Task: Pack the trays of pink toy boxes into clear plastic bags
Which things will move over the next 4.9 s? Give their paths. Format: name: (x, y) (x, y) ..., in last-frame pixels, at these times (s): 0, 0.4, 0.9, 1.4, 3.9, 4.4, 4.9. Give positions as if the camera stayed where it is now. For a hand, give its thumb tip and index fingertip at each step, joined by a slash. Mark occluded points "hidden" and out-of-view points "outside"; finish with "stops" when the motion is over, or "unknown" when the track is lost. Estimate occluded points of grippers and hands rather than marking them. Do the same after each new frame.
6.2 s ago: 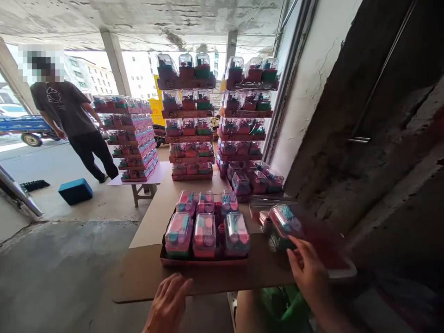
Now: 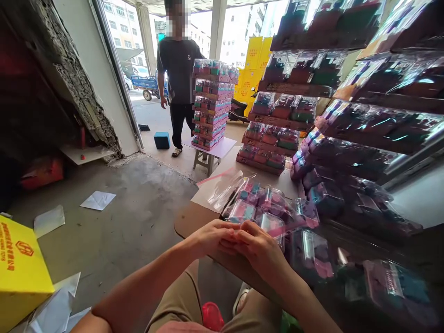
clear plastic wrap with red strips: (246, 203) (251, 207) (252, 219) (247, 220) (303, 247) (276, 250) (293, 252)
left hand: (243, 234)/(249, 235) (239, 235)/(246, 238) (214, 214)/(219, 223) (225, 215)/(231, 230) (311, 186)/(314, 166) (298, 236)/(304, 219) (303, 245)/(317, 229)
right hand: (237, 238)/(234, 245) (257, 256)/(256, 266) unknown

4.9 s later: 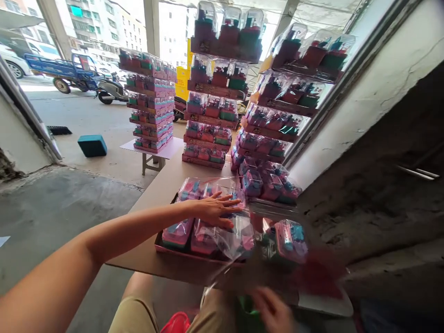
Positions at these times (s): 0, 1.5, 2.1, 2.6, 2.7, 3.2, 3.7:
clear plastic wrap with red strips: (229, 236) (203, 243) (207, 233) (212, 227) stops
pink and green toy box with clear lid: (286, 240) (238, 180) stops
left hand: (234, 228)/(244, 210) (233, 262)/(247, 238) (196, 290)/(220, 266) (193, 289)/(216, 274) (177, 264)/(183, 241) (167, 264)/(161, 270) (162, 256)/(160, 264)
right hand: (257, 293)/(251, 294) (243, 173)/(246, 153) (271, 244)/(252, 238) (241, 264)/(242, 270) (242, 268)/(243, 272) (238, 278)/(240, 282) (235, 282)/(235, 284)

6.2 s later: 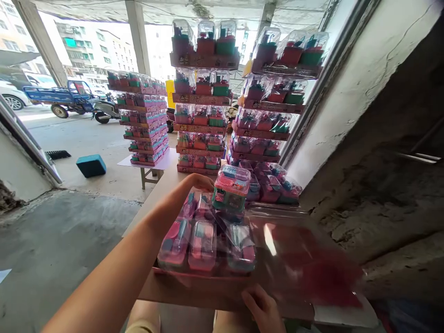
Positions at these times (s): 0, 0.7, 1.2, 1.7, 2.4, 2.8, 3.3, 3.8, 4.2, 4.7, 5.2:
clear plastic wrap with red strips: (206, 242) (206, 242) (206, 240) (205, 240) (208, 236) (208, 239) (207, 237) stops
right hand: (242, 291)/(243, 302) (243, 289)/(242, 300) (242, 289)/(240, 298) (241, 287)/(239, 295) (241, 287)/(240, 289) (238, 291)/(239, 290) (237, 289)/(240, 290) (237, 282)/(240, 283) (238, 281)/(240, 281) (241, 281)/(241, 281) (242, 281)/(243, 284)

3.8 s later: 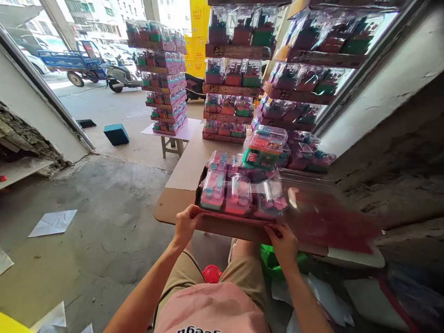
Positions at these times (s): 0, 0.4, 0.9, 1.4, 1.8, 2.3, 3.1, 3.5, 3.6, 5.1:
left hand: (202, 213)/(201, 213) (203, 211)/(204, 213) (204, 212)/(205, 215) (206, 213)/(206, 214) (204, 212)/(204, 214) (204, 212)/(203, 214) (202, 212)/(203, 208) (200, 211)/(203, 210) (201, 211)/(203, 210) (268, 253)/(249, 226)
right hand: (266, 224)/(266, 227) (268, 224)/(267, 225) (270, 224)/(268, 226) (271, 224)/(270, 227) (270, 224)/(269, 226) (269, 224)/(269, 226) (268, 223)/(273, 221) (270, 223)/(271, 223) (266, 224)/(271, 222) (251, 233)/(251, 234)

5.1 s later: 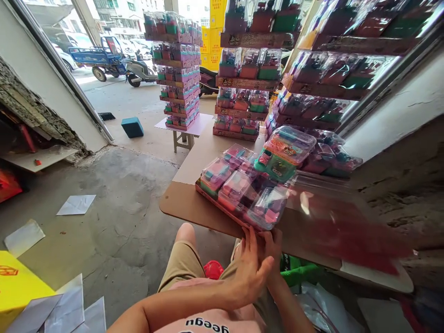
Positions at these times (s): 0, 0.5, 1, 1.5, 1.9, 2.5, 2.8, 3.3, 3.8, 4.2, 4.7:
cardboard tray of pink toy boxes: (241, 188) (242, 190) (234, 188) (223, 189) (238, 184) (237, 184) (237, 184) (239, 183) (245, 181) stops
clear plastic wrap with red strips: (241, 185) (243, 187) (234, 181) (222, 179) (242, 177) (244, 182) (244, 182) (240, 183) (246, 180) (245, 172) (249, 182)
pink and green toy box with clear lid: (284, 154) (284, 154) (276, 172) (252, 180) (226, 162) (259, 144) (277, 146) stops
left hand: (271, 259)/(253, 227) (236, 228)/(223, 209) (191, 171)/(202, 171) (212, 217)/(202, 200) (201, 169)/(214, 172) (230, 149)/(237, 132) (264, 152)/(259, 134) (195, 180)/(205, 181) (196, 184)/(205, 187) (212, 173)/(217, 169) (212, 219)/(223, 219)

